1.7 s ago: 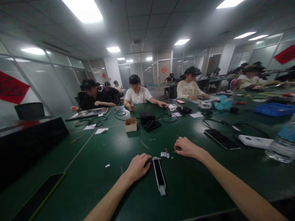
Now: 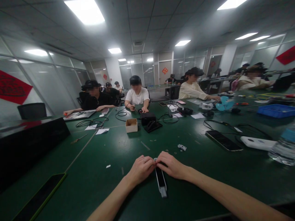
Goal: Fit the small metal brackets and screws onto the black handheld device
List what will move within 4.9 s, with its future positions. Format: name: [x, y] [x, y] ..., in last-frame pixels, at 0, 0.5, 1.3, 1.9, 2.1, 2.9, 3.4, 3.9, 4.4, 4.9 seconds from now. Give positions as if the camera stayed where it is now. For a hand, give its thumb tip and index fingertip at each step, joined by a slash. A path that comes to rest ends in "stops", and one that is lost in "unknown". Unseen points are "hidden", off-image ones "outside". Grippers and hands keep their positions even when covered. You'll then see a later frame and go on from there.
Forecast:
left hand: [155, 164]/[155, 166] [146, 161]/[149, 160] [150, 163]/[152, 161] [151, 163]/[153, 160] [151, 163]/[153, 160] [152, 164]/[154, 159] [151, 164]/[154, 159] [151, 164]/[154, 159] [150, 164]/[153, 158] [156, 167]/[156, 161]
right hand: [158, 165]/[156, 166] [162, 158]/[160, 158] [163, 160]/[162, 160] [163, 160]/[162, 161] [162, 160]/[161, 161] [171, 147]/[169, 146] [177, 153]/[176, 153] [175, 151]/[176, 154] [180, 138]/[180, 140] [159, 160]/[159, 162]

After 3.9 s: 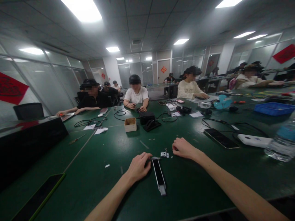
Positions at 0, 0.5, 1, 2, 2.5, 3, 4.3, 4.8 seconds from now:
small metal bracket: [165, 154] [165, 154] [165, 154] [165, 154] [165, 154] hidden [168, 153] [154, 158]
right hand: [174, 150]/[175, 152] [178, 136]/[178, 138] [158, 158]/[158, 160] [160, 158]/[158, 158] [162, 159]/[161, 159] [162, 159]/[160, 159] [166, 153]/[163, 153] [159, 161]/[155, 162]

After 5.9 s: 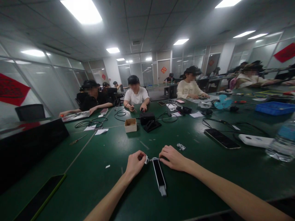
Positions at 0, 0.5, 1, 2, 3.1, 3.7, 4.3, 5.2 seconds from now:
small metal bracket: [181, 147] [181, 147] hidden hidden [162, 159] stops
left hand: [145, 156]/[146, 157] [146, 160]/[147, 160] [148, 162]/[149, 162] stops
right hand: [160, 159]/[159, 159] [160, 159]/[160, 159] [166, 150]/[166, 149] [161, 153]/[159, 153] [159, 160]/[158, 160] [160, 160]/[157, 159] [172, 147]/[170, 146] [169, 150]/[167, 150]

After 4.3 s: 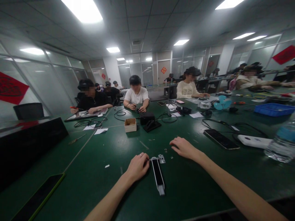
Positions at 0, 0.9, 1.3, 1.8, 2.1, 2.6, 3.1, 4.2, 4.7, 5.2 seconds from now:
right hand: [172, 147]/[170, 146] [169, 150]/[167, 151] [169, 150]/[168, 152] [162, 156]/[160, 158] [162, 157]/[161, 158] [162, 158]/[161, 159] [162, 158]/[159, 159] [162, 158]/[160, 159] [161, 158]/[159, 158] [161, 158]/[158, 157]

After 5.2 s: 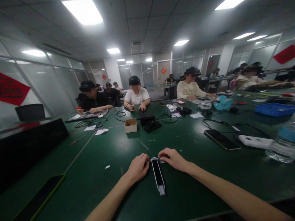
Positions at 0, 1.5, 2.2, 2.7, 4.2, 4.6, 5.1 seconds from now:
left hand: [147, 162]/[149, 162] [153, 164]/[153, 161] [146, 158]/[146, 161] [147, 161]/[147, 163] stops
right hand: [161, 158]/[158, 157] [160, 158]/[160, 160] [161, 157]/[160, 158] [161, 159]/[160, 159] [161, 160]/[161, 159] [161, 159]/[161, 159] [172, 151]/[172, 148]

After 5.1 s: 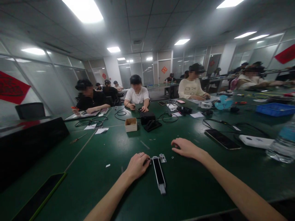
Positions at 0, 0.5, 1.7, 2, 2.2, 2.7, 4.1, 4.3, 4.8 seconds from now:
right hand: [173, 150]/[172, 148] [183, 150]/[183, 151] [169, 153]/[168, 152] [163, 158]/[162, 157] stops

